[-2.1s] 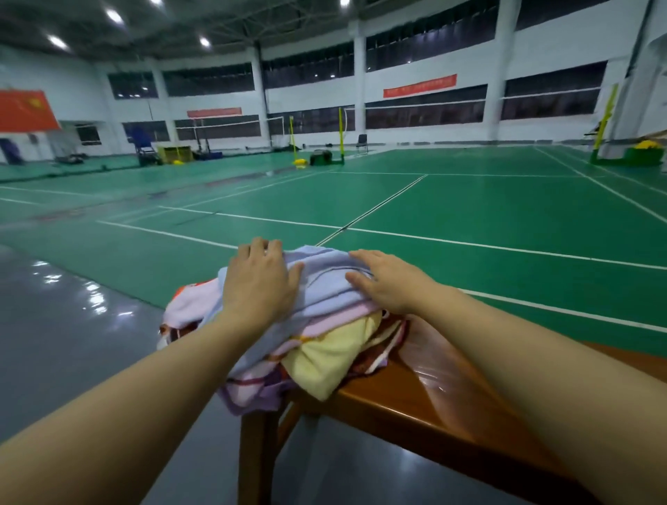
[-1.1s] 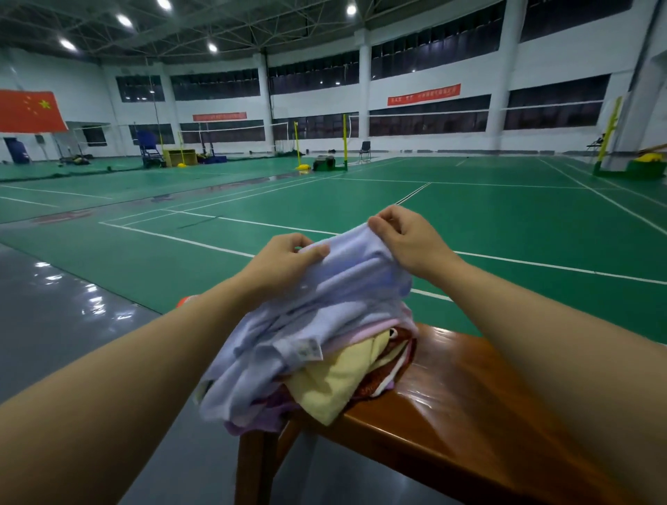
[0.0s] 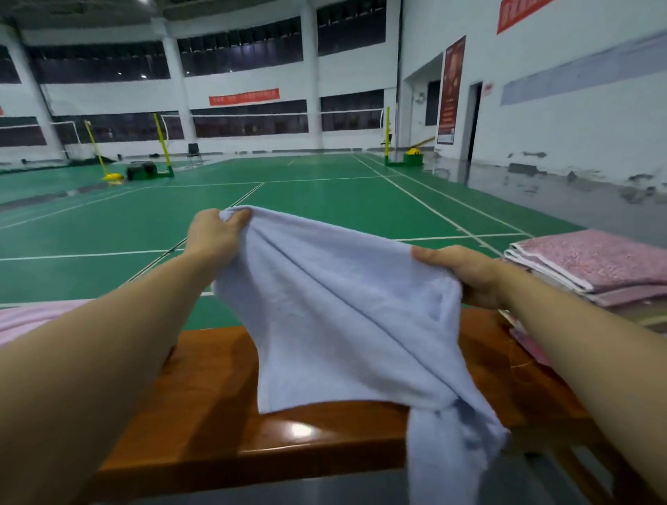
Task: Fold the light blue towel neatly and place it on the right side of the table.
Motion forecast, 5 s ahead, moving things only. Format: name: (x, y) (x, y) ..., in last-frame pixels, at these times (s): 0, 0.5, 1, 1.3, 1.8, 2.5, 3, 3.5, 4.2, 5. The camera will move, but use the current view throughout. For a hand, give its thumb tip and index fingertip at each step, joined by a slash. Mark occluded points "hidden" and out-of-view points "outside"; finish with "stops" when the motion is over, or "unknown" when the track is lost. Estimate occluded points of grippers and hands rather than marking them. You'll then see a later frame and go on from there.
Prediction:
light blue towel: (349, 318) (310, 308) (299, 335) (292, 339) (302, 308) (278, 311) (282, 345) (298, 359) (304, 364) (324, 364)
left hand: (247, 209)/(236, 233) (133, 240)/(115, 261) (127, 254)/(114, 278) (124, 271)/(116, 286) (109, 213)/(94, 220) (42, 162)/outside (141, 280)/(97, 289) (269, 331)/(255, 336) (221, 379)/(222, 373) (169, 402)/(163, 398)
right hand: (410, 252)/(399, 273) (395, 257)/(403, 275) (397, 255)/(424, 269) (416, 257)/(433, 271) (452, 192)/(459, 211) (530, 126)/(550, 146) (416, 267)/(432, 273) (370, 314)/(388, 334) (406, 405)/(408, 409) (245, 447)/(249, 433)

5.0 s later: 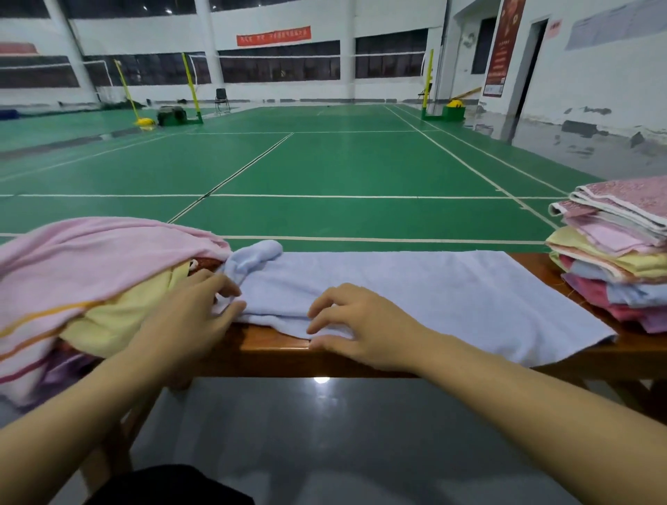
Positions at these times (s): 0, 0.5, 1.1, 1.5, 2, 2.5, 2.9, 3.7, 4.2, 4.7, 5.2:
light blue towel: (380, 283) (360, 294) (345, 316) (348, 315) (334, 294) (337, 313) (343, 304) (372, 221) (374, 167) (379, 164) (376, 236)
left hand: (242, 302)/(238, 298) (188, 256)/(167, 278) (304, 294)/(295, 284) (285, 270)/(268, 258) (366, 288)/(374, 319) (383, 347)/(398, 380) (378, 344)/(381, 350) (295, 161)/(291, 149) (271, 76)/(270, 46) (266, 52)/(256, 33) (265, 164)/(268, 138)
right hand: (312, 341)/(312, 333) (264, 345)/(266, 345) (369, 270)/(371, 260) (387, 272)/(394, 255) (357, 250)/(362, 253) (344, 254)/(364, 258) (349, 229)/(370, 218) (468, 150)/(470, 152) (504, 69)/(511, 56) (517, 57)/(526, 46) (490, 182)/(504, 148)

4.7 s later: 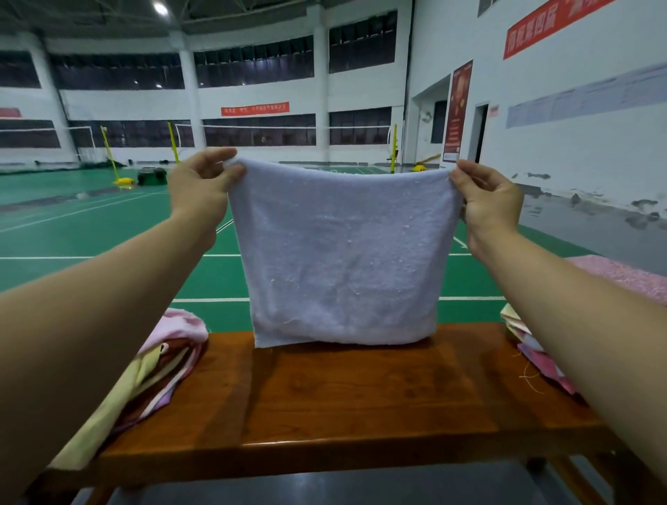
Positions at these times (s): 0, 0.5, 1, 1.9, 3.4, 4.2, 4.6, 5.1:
light blue towel: (344, 255) (339, 331) (337, 401) (338, 386) (333, 396) (332, 392) (333, 363) (338, 349)
left hand: (244, 167)/(235, 152) (239, 262)/(243, 239) (248, 373)/(253, 351) (317, 371)/(303, 357) (299, 372)/(270, 386) (303, 338)/(292, 330) (292, 316)/(286, 298) (303, 313)/(287, 271)
right hand: (450, 172)/(456, 165) (438, 274)/(447, 246) (416, 366)/(425, 326) (374, 358)/(372, 351) (361, 376)/(392, 387) (364, 371)/(370, 352) (388, 305)/(391, 295) (369, 318)/(386, 279)

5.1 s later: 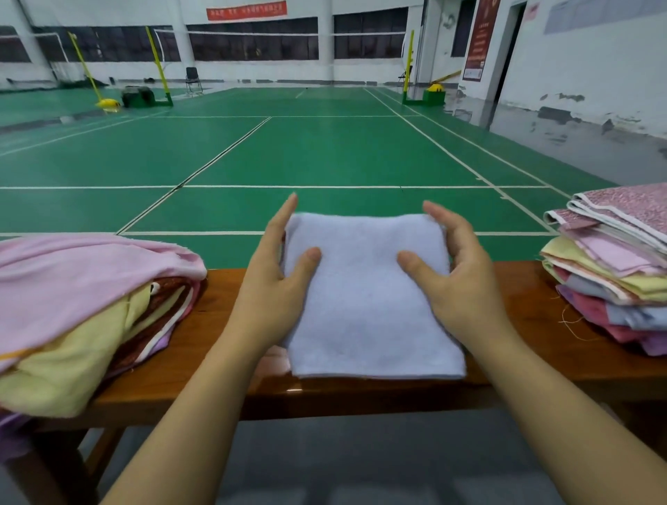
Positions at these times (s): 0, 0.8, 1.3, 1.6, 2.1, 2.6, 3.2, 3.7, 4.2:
light blue towel: (367, 297) (353, 332) (372, 326) (383, 322) (464, 313) outside outside (650, 216) (650, 216)
left hand: (316, 249)/(295, 196) (333, 302)/(308, 278) (356, 295)/(335, 282) (356, 280)/(319, 262) (432, 283)/(431, 264) (589, 159)/(586, 131) (644, 202)/(609, 202) (429, 200)/(401, 185) (116, 229)/(95, 217)
right hand: (398, 257)/(422, 208) (370, 308)/(381, 307) (391, 297)/(404, 293) (412, 285)/(426, 279) (494, 283)/(495, 263) outside outside (443, 191)/(445, 167) (146, 238)/(157, 213)

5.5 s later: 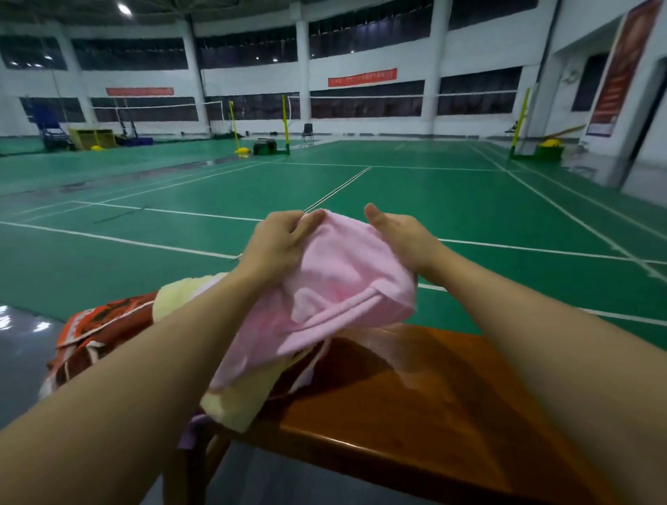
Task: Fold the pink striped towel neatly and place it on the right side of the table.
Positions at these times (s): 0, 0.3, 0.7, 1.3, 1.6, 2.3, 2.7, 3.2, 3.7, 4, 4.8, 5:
pink striped towel: (328, 286) (440, 354) (495, 396) (483, 428) (501, 424) (497, 409) (500, 396) (505, 392) (508, 394) (517, 393) (504, 301) (503, 305)
left hand: (322, 212)/(296, 244) (441, 242)/(411, 272) (487, 304)/(448, 317) (541, 406)/(499, 387) (520, 353)/(501, 372) (503, 340)/(468, 348) (461, 314)/(453, 328) (433, 291)/(442, 302) (455, 289)/(440, 292) (452, 285)/(437, 287) (366, 209)/(342, 223) (332, 198)/(308, 213)
right hand: (360, 206)/(376, 240) (485, 277)/(532, 287) (569, 338)/(596, 349) (553, 408)/(557, 402) (579, 357)/(587, 383) (568, 349)/(570, 358) (588, 333)/(586, 348) (592, 315)/(581, 326) (579, 334)/(609, 349) (575, 326)/(612, 349) (648, 263)/outside (636, 288)/outside

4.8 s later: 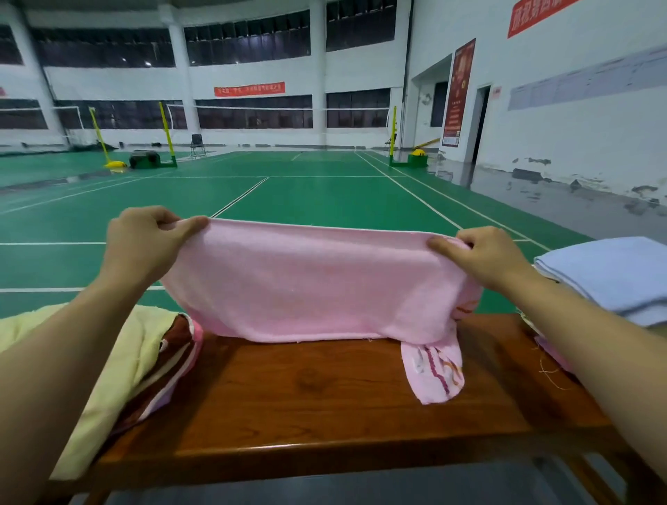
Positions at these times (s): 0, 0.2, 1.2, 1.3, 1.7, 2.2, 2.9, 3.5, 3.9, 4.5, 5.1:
pink striped towel: (323, 283) (319, 286) (346, 269) (349, 266) (371, 259) (344, 334) (341, 370) (335, 380) (333, 374) (339, 377) (340, 411)
left hand: (208, 217)/(187, 233) (173, 209)/(151, 226) (147, 183)/(118, 200) (143, 173)/(114, 194) (75, 82)/(42, 113) (162, 216)/(133, 236) (235, 301)/(218, 296) (252, 423)/(239, 423) (212, 429)/(214, 416) (205, 390)/(208, 395) (226, 436)/(173, 453)
right hand: (427, 239)/(470, 262) (420, 258)/(462, 267) (511, 179)/(558, 205) (534, 182)/(579, 198) outside (507, 241)/(573, 222) (438, 303)/(461, 299) (418, 439)/(422, 422) (438, 435)/(427, 405) (436, 413)/(434, 410) (440, 430)/(475, 442)

